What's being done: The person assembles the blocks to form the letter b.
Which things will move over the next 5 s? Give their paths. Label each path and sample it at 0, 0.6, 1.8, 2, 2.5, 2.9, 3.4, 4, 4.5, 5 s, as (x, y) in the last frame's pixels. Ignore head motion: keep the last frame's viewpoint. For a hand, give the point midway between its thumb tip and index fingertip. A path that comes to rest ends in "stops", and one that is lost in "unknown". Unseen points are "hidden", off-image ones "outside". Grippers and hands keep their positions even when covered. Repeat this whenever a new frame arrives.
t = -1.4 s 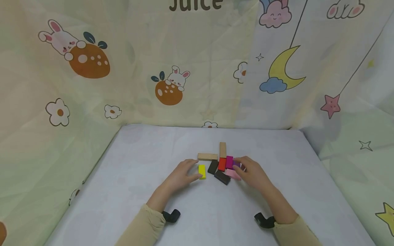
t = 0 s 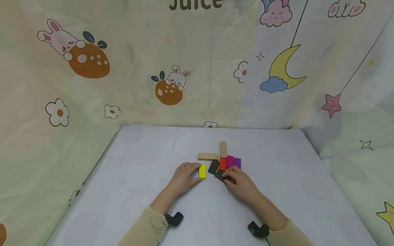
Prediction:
yellow block: (203, 172) (203, 173) (201, 186) stops
black block: (222, 176) (222, 177) (219, 181) (219, 181) (220, 182) (219, 182) (213, 179) (207, 174) (204, 173) (202, 172)
left hand: (203, 173) (203, 174) (202, 188) (202, 188) (202, 189) (202, 189) (202, 189) (202, 189) stops
right hand: (224, 180) (224, 182) (222, 183) (222, 183) (221, 185) (220, 185) (215, 181) (209, 176) (206, 175) (203, 174)

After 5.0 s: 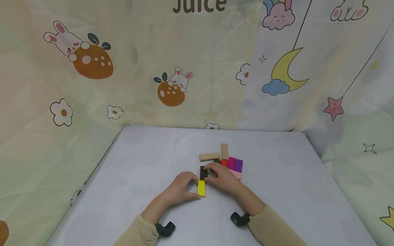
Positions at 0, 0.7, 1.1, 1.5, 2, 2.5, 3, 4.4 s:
right hand: (205, 176) (204, 176) (203, 176) (203, 176) (203, 175) (203, 174) (208, 169) (209, 162)

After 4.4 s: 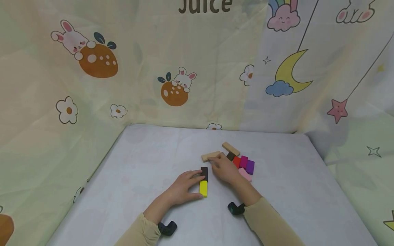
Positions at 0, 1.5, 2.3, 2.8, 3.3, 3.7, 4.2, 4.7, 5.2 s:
right hand: (211, 162) (212, 158) (209, 157) (207, 159) (207, 159) (209, 157) (221, 155) (220, 150) (219, 149)

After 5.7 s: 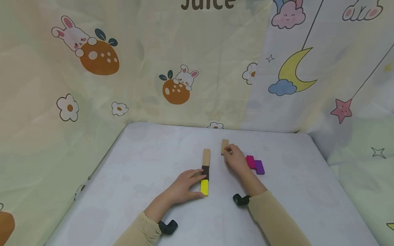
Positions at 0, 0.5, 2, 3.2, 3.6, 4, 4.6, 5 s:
plain wooden block: (225, 147) (225, 147) (224, 147) (214, 142) (210, 142) stops
right hand: (226, 151) (228, 147) (227, 147) (217, 141) (212, 141) stops

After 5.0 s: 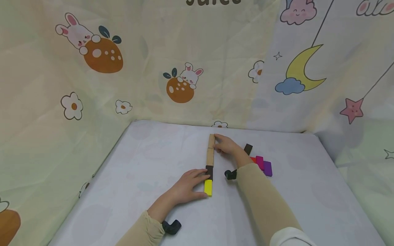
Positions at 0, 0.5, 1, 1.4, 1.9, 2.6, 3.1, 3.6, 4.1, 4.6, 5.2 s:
light pink block: (253, 177) (253, 177) (253, 177) (253, 177) (253, 177) (254, 178) (253, 177) (252, 177) (252, 177) (246, 170) (233, 157)
right hand: (215, 140) (214, 140) (226, 141) (240, 153) (257, 170) (256, 179) (255, 179) (255, 179) (255, 179) (248, 173) (234, 159)

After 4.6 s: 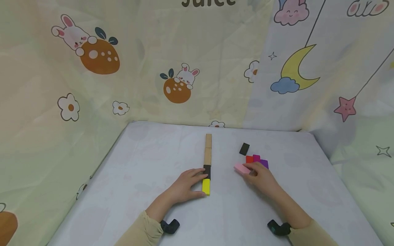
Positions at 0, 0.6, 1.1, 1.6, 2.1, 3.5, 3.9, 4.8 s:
light pink block: (243, 169) (230, 156) (224, 153) (220, 153) stops
right hand: (245, 172) (232, 158) (226, 154) (223, 153) (221, 154) (221, 154) (225, 152) (243, 153)

